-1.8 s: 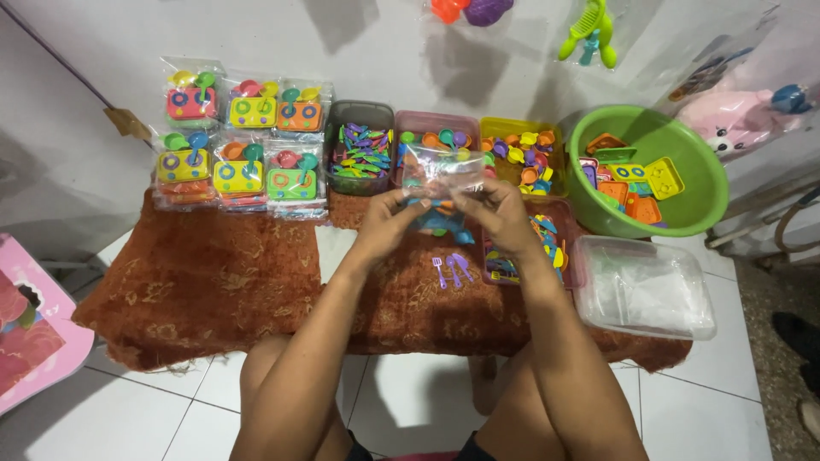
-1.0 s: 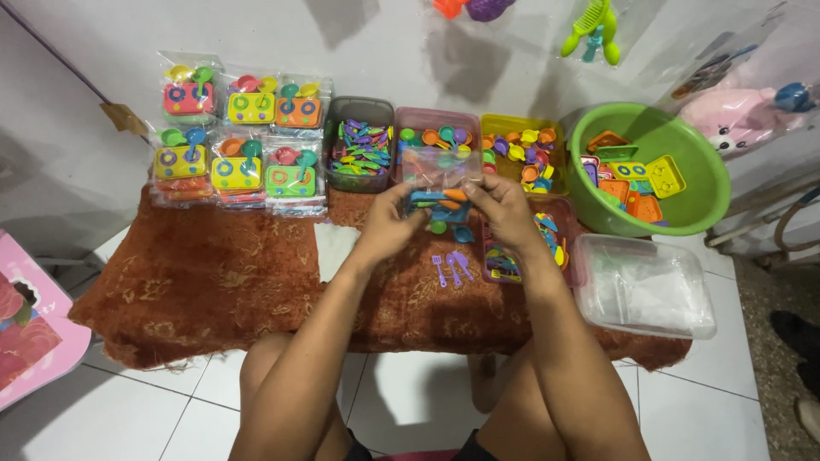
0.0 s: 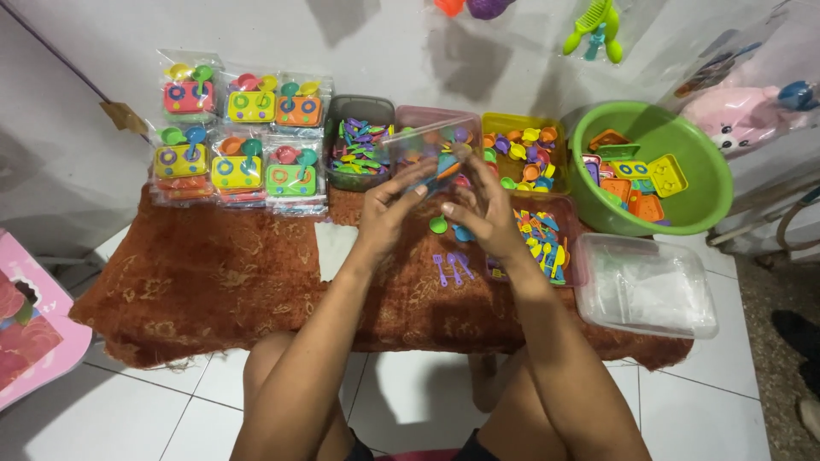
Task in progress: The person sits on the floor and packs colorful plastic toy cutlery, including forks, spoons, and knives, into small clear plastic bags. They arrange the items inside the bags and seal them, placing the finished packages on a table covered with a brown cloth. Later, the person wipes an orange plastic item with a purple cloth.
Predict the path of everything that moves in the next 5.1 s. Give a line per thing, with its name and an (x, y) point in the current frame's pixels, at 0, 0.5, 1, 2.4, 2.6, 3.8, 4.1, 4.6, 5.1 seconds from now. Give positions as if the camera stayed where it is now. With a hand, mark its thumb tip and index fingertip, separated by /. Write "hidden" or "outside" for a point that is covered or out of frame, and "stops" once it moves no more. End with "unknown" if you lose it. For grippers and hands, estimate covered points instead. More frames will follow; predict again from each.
clear plastic bag with blue toy stove: (432, 164) (435, 169) (438, 175) (433, 184) (436, 184) (437, 189) stops
left hand: (429, 190)/(434, 170) (440, 201)/(437, 176) (442, 201)/(437, 174) (425, 202)/(425, 177) (428, 201)/(431, 182) (422, 213)/(428, 183) (419, 196)/(428, 178) (422, 210)/(435, 185) (430, 197)/(442, 190)
right hand: (437, 207)/(454, 150) (443, 198)/(455, 151) (458, 179)/(473, 167) (458, 200)/(460, 180) (458, 201)/(460, 182) (455, 192)/(461, 182) (460, 187)/(461, 184) stops

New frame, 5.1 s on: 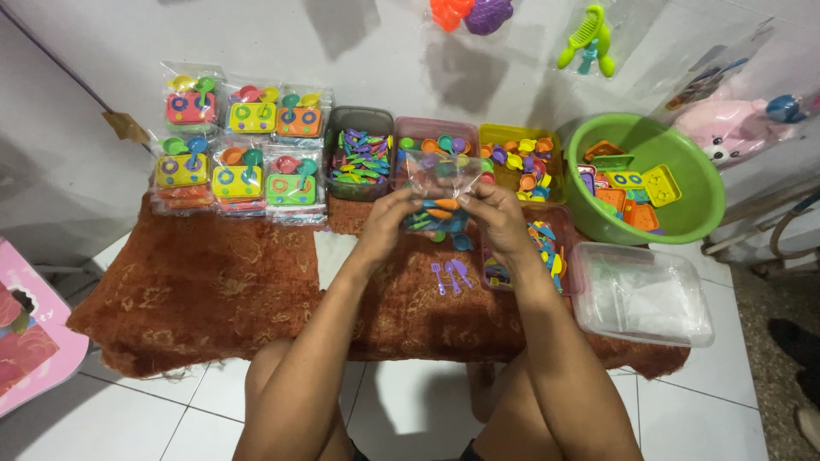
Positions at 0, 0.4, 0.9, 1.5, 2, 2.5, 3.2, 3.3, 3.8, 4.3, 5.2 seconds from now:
clear plastic bag with blue toy stove: (438, 200) (435, 201) (444, 211) (448, 219) (450, 214) (451, 216) (452, 214) (452, 213) (400, 217) (382, 220) (390, 228)
left hand: (427, 206)/(439, 199) (431, 204)/(432, 192) (447, 224)/(439, 202) (457, 232)/(456, 221) (456, 231)/(451, 219) (455, 240)/(450, 226) (460, 250)/(454, 218) (461, 235)/(454, 201) (388, 178)/(401, 163) (374, 178)/(386, 163) (378, 186)/(385, 171)
right hand: (455, 194)/(455, 197) (449, 199)/(449, 189) (464, 188)/(459, 177) (474, 189)/(469, 178) (477, 181)/(466, 170) (475, 182)/(466, 170) (471, 186)/(465, 177) (462, 189)/(455, 183) (438, 221)/(435, 204) (449, 272)/(448, 273) (447, 274)/(450, 273)

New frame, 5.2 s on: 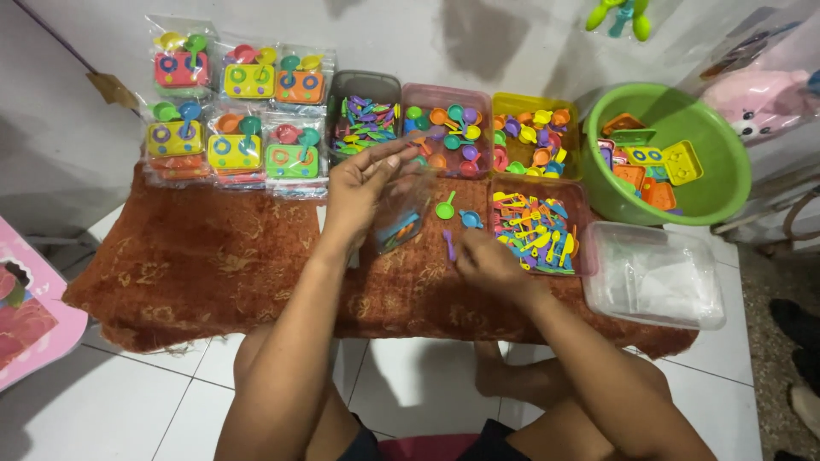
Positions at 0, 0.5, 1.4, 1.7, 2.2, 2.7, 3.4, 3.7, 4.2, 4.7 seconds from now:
clear plastic bag with blue toy stove: (404, 205) (424, 232) (451, 246) (451, 246) (450, 242) (458, 232) (467, 207) (470, 202) (489, 209) (496, 209)
bunch of purple toy cutlery: (454, 247) (513, 201) (497, 217) (493, 221) (494, 211) (482, 208) (476, 172) (499, 157) (510, 176) (500, 212)
left hand: (392, 159)/(399, 143) (443, 200)/(452, 181) (459, 231)/(474, 213) (459, 232)/(471, 211) (458, 208)/(474, 195) (455, 191)/(472, 178) (453, 175)/(455, 141) (463, 249)/(462, 186) (462, 247)/(482, 230) (477, 248)/(488, 230)
right hand: (458, 253)/(460, 251) (533, 198)/(546, 178) (515, 201)/(513, 181) (507, 208)/(502, 192) (510, 195)/(509, 179) (489, 195)/(491, 172) (468, 197)/(466, 185) (485, 181)/(489, 172) (524, 166)/(524, 153) (519, 181)/(520, 153)

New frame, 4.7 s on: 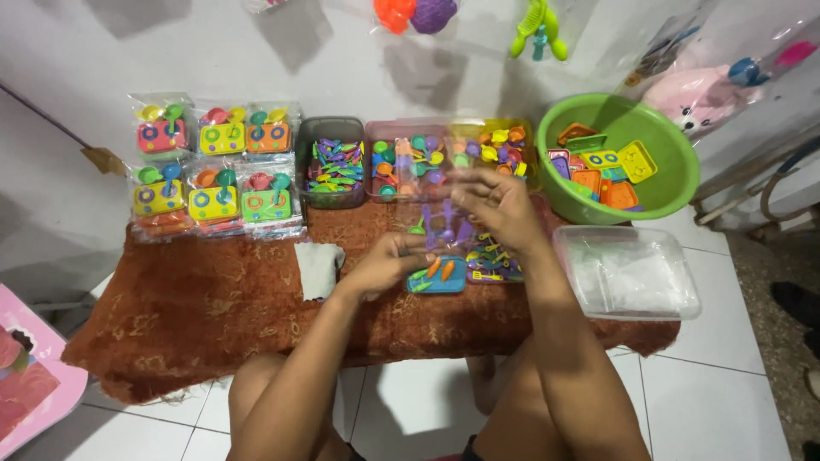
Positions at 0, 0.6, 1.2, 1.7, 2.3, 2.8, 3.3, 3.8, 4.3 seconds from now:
clear plastic bag with blue toy stove: (442, 224) (430, 180) (419, 172) (424, 181) (425, 186) (424, 190) (432, 193) (436, 195) (445, 192)
bunch of purple toy cutlery: (447, 227) (436, 157) (423, 176) (424, 184) (422, 189) (421, 193) (424, 210) (429, 211) (439, 205)
left hand: (433, 262)/(443, 245) (425, 222)/(431, 181) (418, 206)/(421, 177) (430, 206)/(432, 197) (426, 209)/(425, 202) (425, 219)/(426, 199) (418, 242)/(430, 218) (415, 239)/(429, 217) (421, 233)/(433, 205)
right hand: (454, 197)/(453, 171) (456, 154)/(463, 141) (445, 167)/(449, 153) (441, 178)/(445, 159) (435, 178)/(439, 163) (437, 172)/(440, 161) (427, 191)/(436, 168) (429, 190)/(436, 174) (447, 167)/(449, 159)

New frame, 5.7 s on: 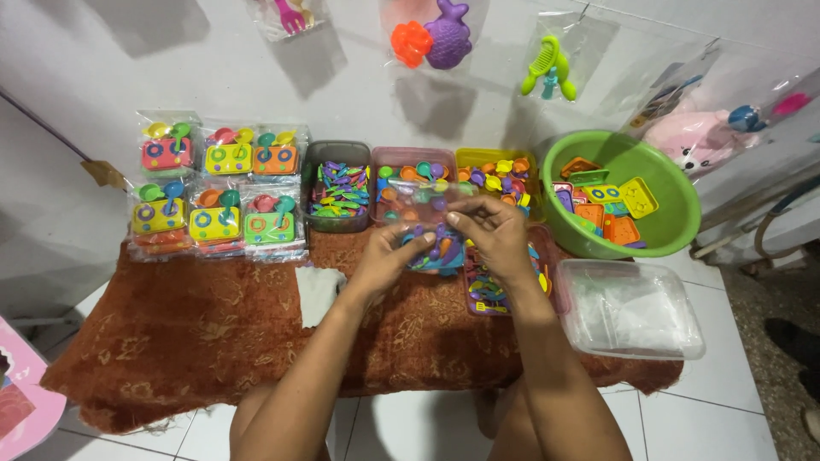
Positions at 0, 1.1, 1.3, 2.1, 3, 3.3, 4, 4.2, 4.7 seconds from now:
clear plastic bag with blue toy stove: (432, 233) (428, 228) (432, 235) (407, 225) (366, 244) (381, 251) (416, 269) stops
green toy pan: hidden hidden hidden hidden (414, 271) (427, 227) (465, 184) (452, 193) (449, 222)
left hand: (439, 241)/(437, 231) (432, 235)/(428, 234) (436, 246)/(436, 245) (408, 226)/(419, 220) (357, 201)/(371, 191) (379, 224)/(387, 220) (428, 248)/(433, 251) (428, 245)/(436, 247) (434, 246)/(444, 243)
right hand: (447, 217)/(452, 205) (445, 215)/(445, 208) (453, 199)/(445, 194) (405, 230)/(407, 213) (414, 265)/(410, 266) (439, 225)/(431, 218) (477, 196)/(474, 177) (444, 218)/(454, 185) (450, 215)/(453, 202)

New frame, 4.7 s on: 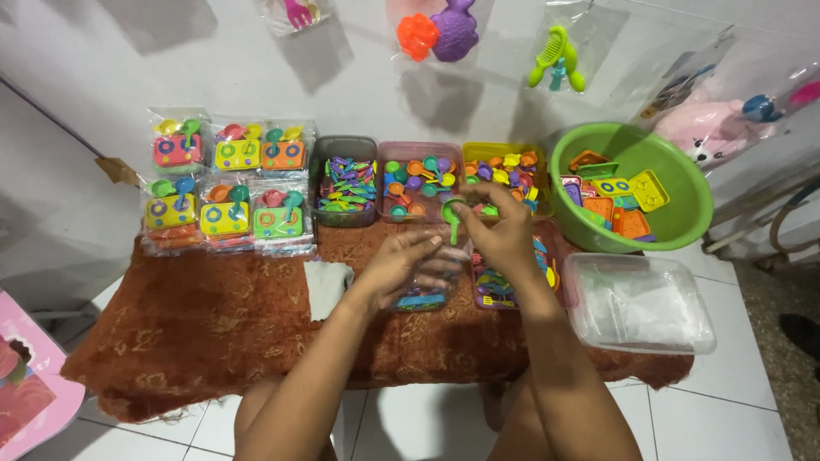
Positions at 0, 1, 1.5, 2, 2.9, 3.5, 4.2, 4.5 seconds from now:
clear plastic bag with blue toy stove: (427, 260) (456, 244) (443, 240) (434, 233) (391, 227) (401, 237) (430, 254) (429, 250)
green toy pan: (452, 214) (482, 203) (447, 237) (446, 239) (393, 228) (404, 255) (425, 290) (441, 282)
small blue toy pot: hidden hidden hidden hidden hidden (444, 225) (480, 188) (465, 197)
left hand: (438, 239)/(448, 236) (447, 287)/(455, 262) (435, 273)/(441, 250) (423, 280)/(433, 245) (376, 248)/(382, 220) (392, 253)/(395, 244) (414, 287)/(418, 285) (427, 289)/(430, 274)
right hand: (453, 208)/(457, 194) (490, 179)/(499, 178) (456, 208)/(458, 187) (447, 214)/(449, 211) (446, 282)/(444, 265) (454, 227)/(446, 220) (479, 203)/(483, 186) (460, 213)/(464, 195)

